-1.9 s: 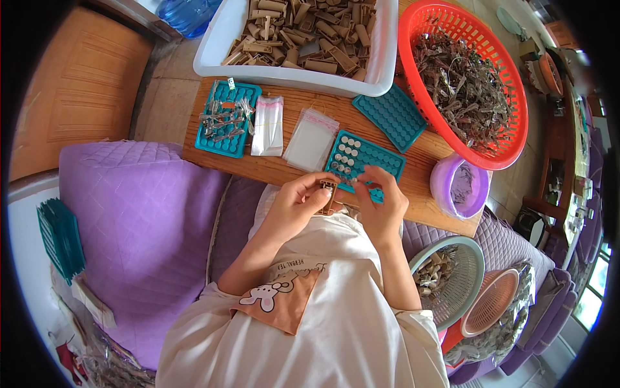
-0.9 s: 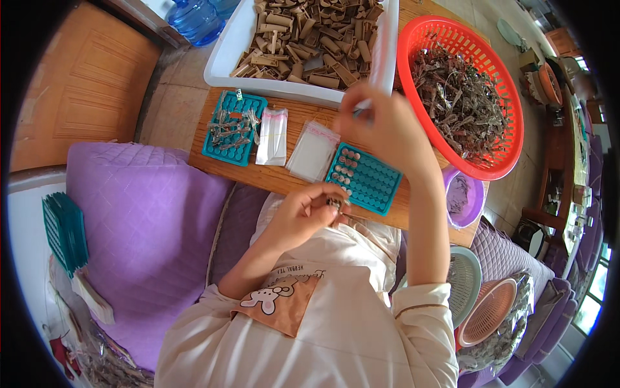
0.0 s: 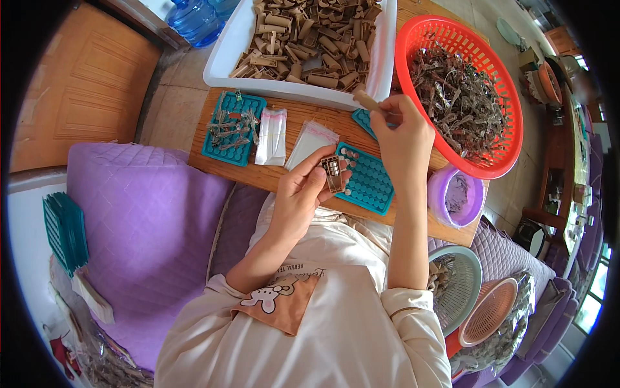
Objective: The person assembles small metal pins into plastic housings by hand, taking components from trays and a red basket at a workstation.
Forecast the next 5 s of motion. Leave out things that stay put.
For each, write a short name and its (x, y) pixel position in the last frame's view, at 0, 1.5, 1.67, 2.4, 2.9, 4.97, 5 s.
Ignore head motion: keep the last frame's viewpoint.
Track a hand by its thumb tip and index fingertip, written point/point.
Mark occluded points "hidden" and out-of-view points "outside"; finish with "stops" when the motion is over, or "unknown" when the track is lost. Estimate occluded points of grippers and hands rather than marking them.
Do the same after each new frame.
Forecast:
brown plastic housing: (333, 175) (353, 202) (347, 197) (343, 191) (361, 197) (384, 216) (384, 216)
brown plastic cover half: (366, 100) (362, 202) (355, 197) (347, 193) (364, 198) (386, 217) (386, 218)
left hand: (323, 168)/(332, 150) (364, 214)/(367, 194) (356, 211)/(366, 194) (330, 180)/(360, 183) (351, 187)/(370, 181) (383, 206)/(395, 203) (384, 207)/(396, 203)
right hand: (381, 113)/(388, 110) (330, 216)/(335, 200) (329, 218)/(337, 200) (448, 190)/(449, 183) (471, 195)/(468, 192) (401, 210)/(405, 204) (401, 212)/(405, 206)

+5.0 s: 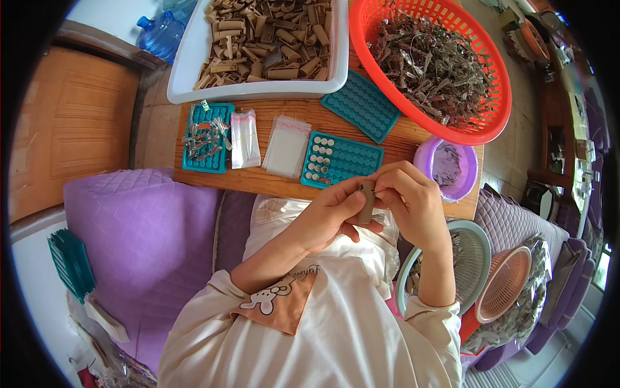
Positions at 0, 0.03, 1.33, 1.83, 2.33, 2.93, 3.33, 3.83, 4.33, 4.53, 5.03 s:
brown plastic housing: hidden hidden hidden hidden (271, 12) (293, 99) (333, 139) (332, 151) (325, 150) (322, 152) (323, 159)
left hand: (361, 191)/(377, 186) (362, 193)/(377, 186) (261, 117)/(265, 110) (268, 39)/(266, 37) (268, 14)/(257, 24) (300, 91)/(311, 78) (336, 140)/(351, 122) (335, 159)/(348, 142) (327, 153)/(337, 142) (325, 152)/(334, 142) (327, 158)/(336, 150)
right hand: (381, 193)/(383, 186) (381, 195)/(384, 188) (461, 223)/(451, 218) (473, 238)/(476, 224) (467, 112)/(467, 106) (507, 76)/(505, 60) (497, 80)/(494, 56) (493, 80)/(486, 58) (483, 77)/(477, 59) (477, 97)/(470, 80) (422, 37)/(423, 24)

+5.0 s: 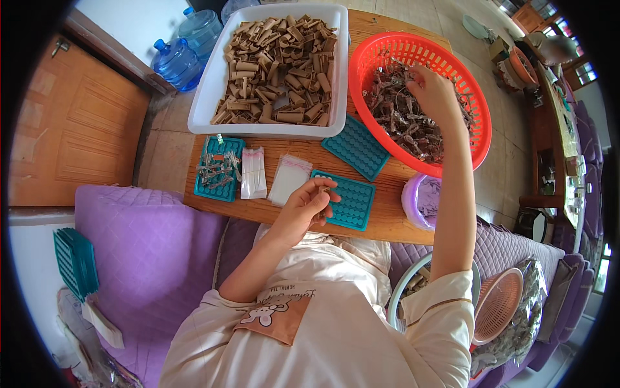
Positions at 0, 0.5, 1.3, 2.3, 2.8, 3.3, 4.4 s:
brown plastic housing: (323, 193) (318, 200) hidden (316, 206) (319, 208) (323, 210) (315, 215)
right hand: (410, 84)/(412, 71) (429, 49)/(426, 41) (481, 83)/(476, 74) (474, 47)/(474, 44) (473, 82)/(468, 80) (430, 89)/(431, 84) (389, 173)/(392, 151)

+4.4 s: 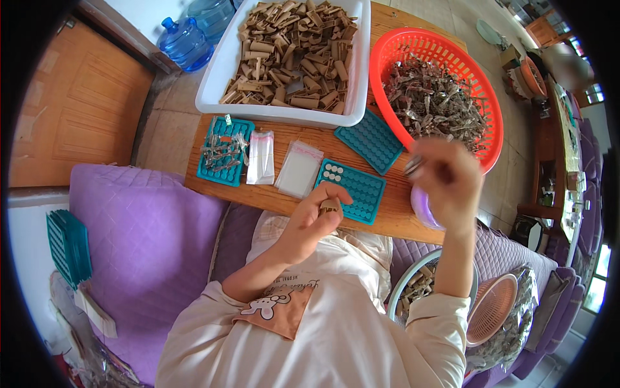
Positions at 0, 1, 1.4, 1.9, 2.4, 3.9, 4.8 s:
brown plastic housing: (329, 206) (322, 220) (334, 211) (337, 211) (332, 206) (320, 217) (317, 213)
thin metal strip component: (416, 167) (350, 226) (348, 222) (341, 215) (333, 208) (321, 220) (317, 207)
left hand: (336, 215)/(347, 202) (353, 236)/(343, 213) (326, 216)/(340, 193) (340, 227)/(345, 192) (329, 206)/(333, 182) (322, 224)/(324, 203) (318, 209)/(323, 195)
right hand: (413, 169)/(419, 147) (354, 231)/(357, 211) (350, 231)/(362, 217) (348, 228)/(347, 219) (347, 221)/(352, 203) (335, 217)/(332, 191) (329, 214)/(329, 204)

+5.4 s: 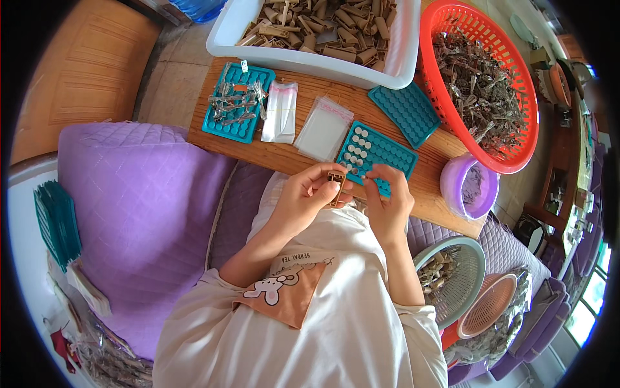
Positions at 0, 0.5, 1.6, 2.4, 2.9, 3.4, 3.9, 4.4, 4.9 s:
brown plastic housing: (334, 187) (329, 191) (352, 190) (349, 183) (327, 153) (349, 154) (363, 165) (356, 188) (340, 162)
brown plastic cover half: hidden hidden hidden hidden (363, 42) (363, 167) (377, 170) (362, 189) (344, 162)
thin metal strip component: (334, 181) hidden hidden hidden (328, 151) hidden hidden hidden hidden
left hand: (336, 183)/(344, 171) (328, 183)/(337, 174) (356, 196)/(363, 180) (351, 192)/(359, 173) (314, 145)/(329, 129) (349, 167)/(353, 136) (367, 181)/(367, 148) (369, 206)/(377, 174) (327, 159)/(351, 142)
right hand: (368, 182)/(374, 172) (367, 174)/(371, 163) (368, 197)/(373, 184) (274, 33)/(273, 26) (361, 63)/(351, 30) (361, 185)/(366, 165) (368, 187)/(379, 169) (338, 203)/(351, 179) (425, 202)/(430, 184)

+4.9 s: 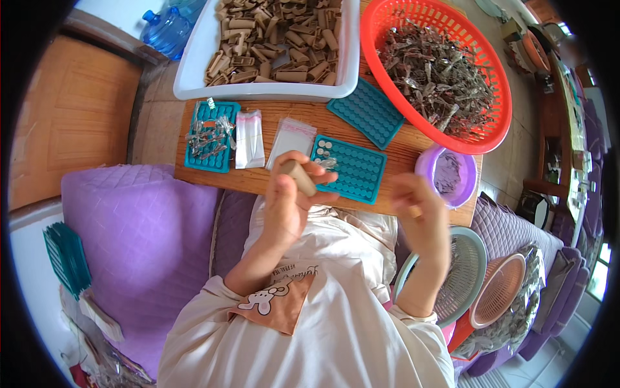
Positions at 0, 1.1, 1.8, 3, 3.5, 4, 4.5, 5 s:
brown plastic housing: (297, 178) (335, 187) (354, 201) (363, 215) (463, 240) hidden hidden hidden
brown plastic cover half: (301, 177) (338, 186) (357, 201) (366, 216) (465, 239) hidden hidden hidden
brown plastic housing: hidden hidden hidden hidden hidden hidden (277, 83) (315, 139)
thin metal strip component: hidden hidden hidden hidden hidden hidden (470, 77) (500, 91)
left hand: (281, 177)/(308, 157) (320, 180)/(341, 168) (337, 185)/(364, 190) (361, 202)/(375, 201) (305, 100)/(308, 83) (246, 57)/(249, 50) (272, 94)/(294, 69) (317, 150)/(332, 130)
right hand: (395, 201)/(397, 181) (458, 176)/(456, 166) (381, 185)/(388, 171) (383, 206)/(385, 199) (459, 251)/(467, 235) (471, 197)/(476, 183) (487, 69)/(487, 65) (501, 90)/(499, 83)

